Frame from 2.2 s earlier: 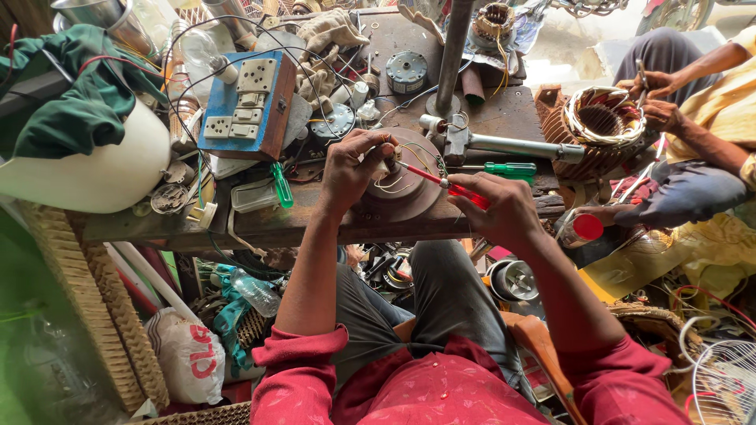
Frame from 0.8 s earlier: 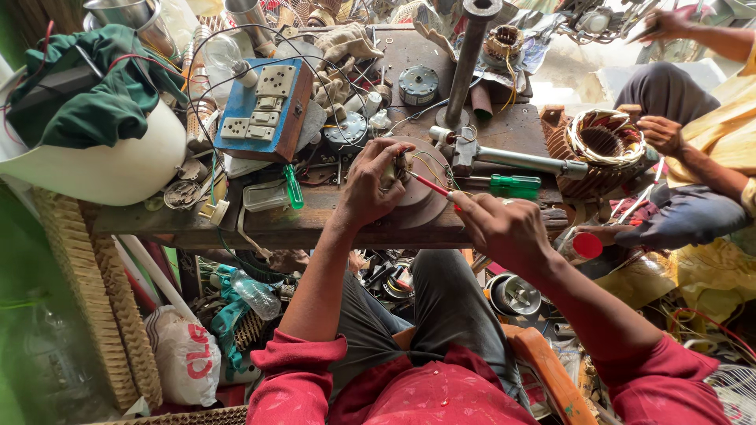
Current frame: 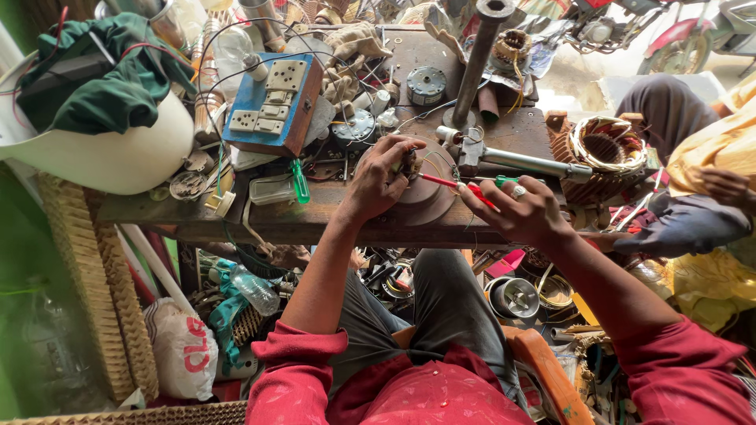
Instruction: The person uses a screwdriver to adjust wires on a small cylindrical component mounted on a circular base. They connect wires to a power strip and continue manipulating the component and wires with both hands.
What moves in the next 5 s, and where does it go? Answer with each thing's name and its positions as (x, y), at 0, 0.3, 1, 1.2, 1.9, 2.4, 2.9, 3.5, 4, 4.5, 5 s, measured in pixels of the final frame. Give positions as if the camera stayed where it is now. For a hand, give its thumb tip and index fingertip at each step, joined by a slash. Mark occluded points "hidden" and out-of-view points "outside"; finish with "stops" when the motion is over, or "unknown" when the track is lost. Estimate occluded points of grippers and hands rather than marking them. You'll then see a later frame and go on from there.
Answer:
red screwdriver: (468, 189) (458, 195) (456, 199) (463, 191) (469, 185) (468, 181) (464, 187) (481, 179) (472, 189) (483, 172) (486, 184)
left hand: (398, 181)/(420, 145) (405, 180)/(415, 136) (411, 175)/(415, 145) (414, 175)/(416, 154) (410, 175)/(420, 154) (412, 177)/(422, 151) (413, 171)/(424, 142) (413, 175)/(426, 140) (413, 183)/(422, 138) (414, 187)/(425, 143) (420, 178)/(415, 134)
right hand: (485, 190)/(462, 186) (469, 213)/(464, 193) (460, 214)/(458, 197) (468, 203)/(464, 188) (482, 189)/(462, 183) (481, 185)/(461, 178) (454, 196)/(447, 177) (452, 174)/(444, 169) (443, 187)/(423, 169) (445, 182)/(422, 176) (455, 180)/(442, 166)

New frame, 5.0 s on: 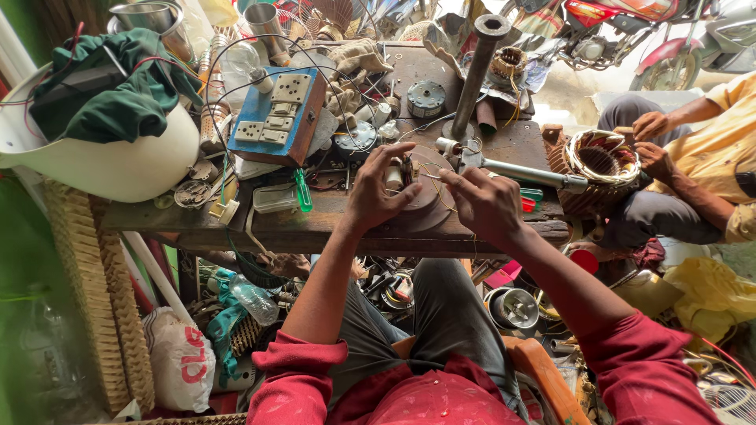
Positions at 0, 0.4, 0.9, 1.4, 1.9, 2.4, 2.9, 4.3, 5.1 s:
red screwdriver: (482, 191) (456, 195) (443, 192) (444, 189) (450, 198) (499, 200) (483, 203) (478, 194) (469, 209)
left hand: (418, 185)/(412, 143) (407, 159)/(405, 151) (407, 160)/(403, 141) (409, 159)/(410, 148) (410, 159)/(410, 149) (411, 160)/(410, 151) (410, 159)/(406, 154) (412, 171)/(409, 156) (411, 166)/(410, 157)
right hand: (452, 188)/(439, 174) (414, 187)/(420, 180) (403, 183)/(412, 170) (406, 181)/(412, 169) (421, 198)/(422, 191) (466, 184)/(469, 180) (438, 188)/(439, 178) (442, 185)/(427, 176) (437, 193)/(430, 179)

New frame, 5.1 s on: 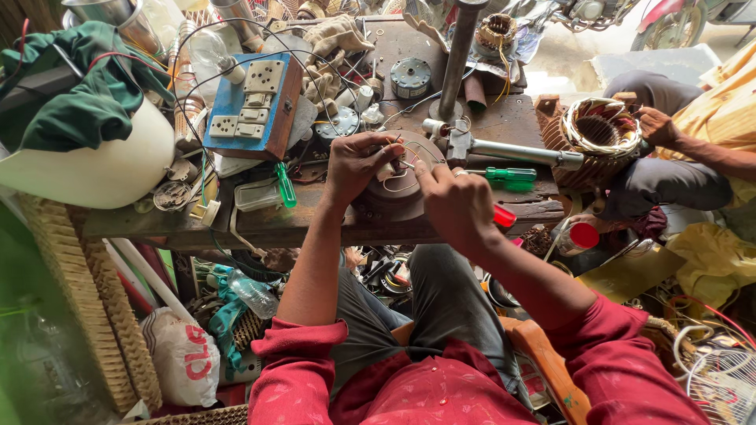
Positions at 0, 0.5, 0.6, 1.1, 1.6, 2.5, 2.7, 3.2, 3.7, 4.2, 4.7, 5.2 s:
red screwdriver: (461, 191) (461, 191) (461, 191) (463, 189) (461, 192) (429, 224) (432, 221) (442, 218) (438, 218) stops
right hand: (427, 176)/(419, 163) (429, 178)/(417, 163) (431, 181)/(418, 162) (419, 174)/(423, 170) (417, 177)/(420, 170) (405, 184)/(409, 177) (402, 181)/(409, 178) (415, 180)/(417, 175) (412, 184)/(411, 175) stops

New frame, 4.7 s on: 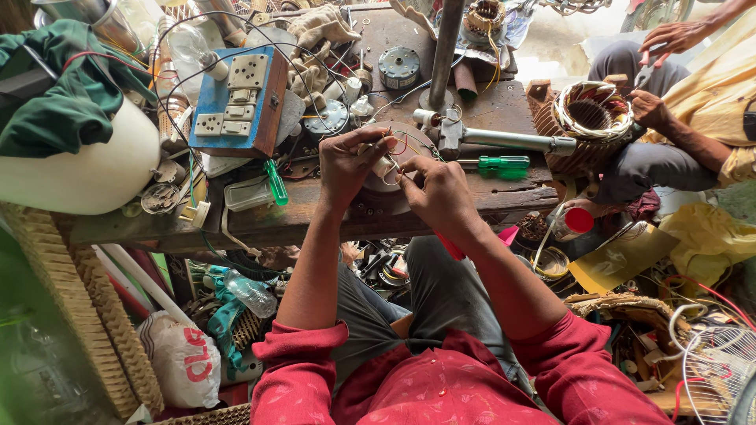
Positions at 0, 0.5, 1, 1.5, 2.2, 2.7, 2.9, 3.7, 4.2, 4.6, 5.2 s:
red screwdriver: (430, 213) (429, 217) (424, 220) (445, 201) (475, 174) (472, 166) (463, 173) (445, 190) (452, 185) (445, 191) (449, 180)
right hand: (402, 178)/(401, 172) (401, 177)/(400, 173) (398, 174)/(400, 168) (404, 175)/(402, 163) (432, 155)/(431, 145) (434, 159)/(426, 148) (420, 168)/(411, 159) (413, 172)/(404, 156) (412, 170)/(406, 154) (414, 172)/(404, 157) (407, 165)/(400, 158)

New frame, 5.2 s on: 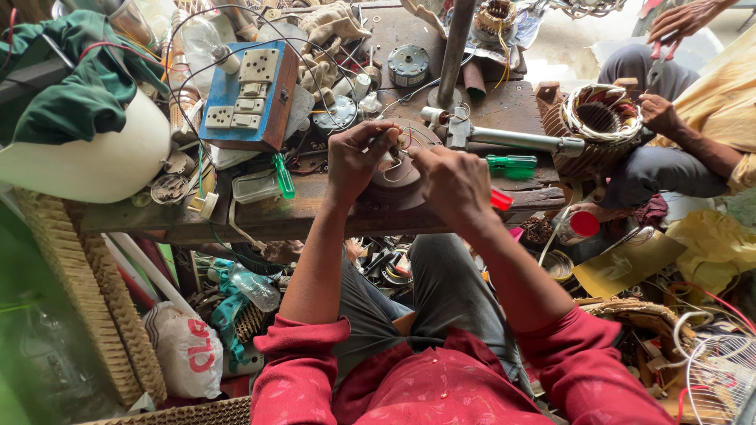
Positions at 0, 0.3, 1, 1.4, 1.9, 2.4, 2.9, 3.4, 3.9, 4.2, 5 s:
red screwdriver: (458, 177) (468, 160) (464, 173) (461, 171) (466, 170) (464, 177) (467, 177) (452, 188) (449, 196) (444, 199) (432, 203)
right hand: (416, 161)/(410, 154) (427, 158)/(409, 146) (426, 168)/(414, 149) (424, 164)/(410, 149) (426, 172)/(410, 149) (421, 169)/(411, 155) (424, 168)/(413, 159) (415, 172)/(410, 158) (411, 178)/(408, 165) (411, 178)/(407, 162) (415, 168)/(400, 167)

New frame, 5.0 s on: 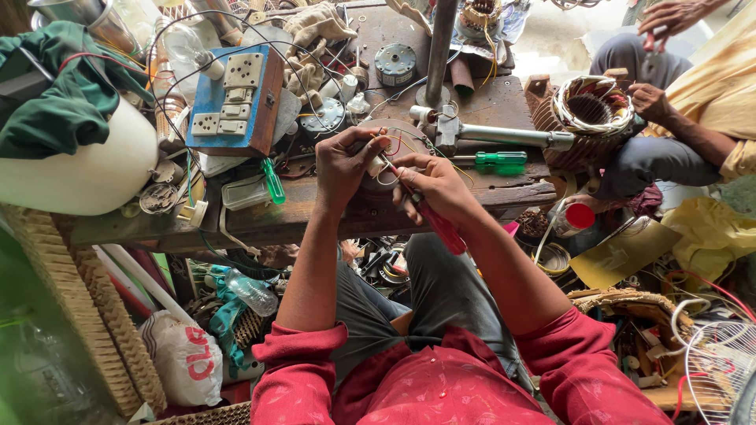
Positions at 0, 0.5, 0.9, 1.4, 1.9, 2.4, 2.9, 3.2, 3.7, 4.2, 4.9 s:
red screwdriver: (421, 203) (417, 215) (424, 211) (424, 199) (424, 209) (510, 112) (493, 114) stops
green-handled screwdriver: (482, 161) (482, 161) (482, 161) (482, 161) (482, 161) (482, 161) (481, 158) (500, 166) (434, 185) (431, 184) (405, 192)
right hand: (403, 169)/(389, 168) (394, 178)/(388, 170) (398, 175)/(396, 160) (403, 177)/(400, 158) (403, 177)/(392, 163) (472, 91)/(465, 88) (484, 150)/(488, 146) (490, 166)/(498, 151) (427, 185)/(431, 168) (423, 183)/(422, 170) (414, 190)/(402, 177)

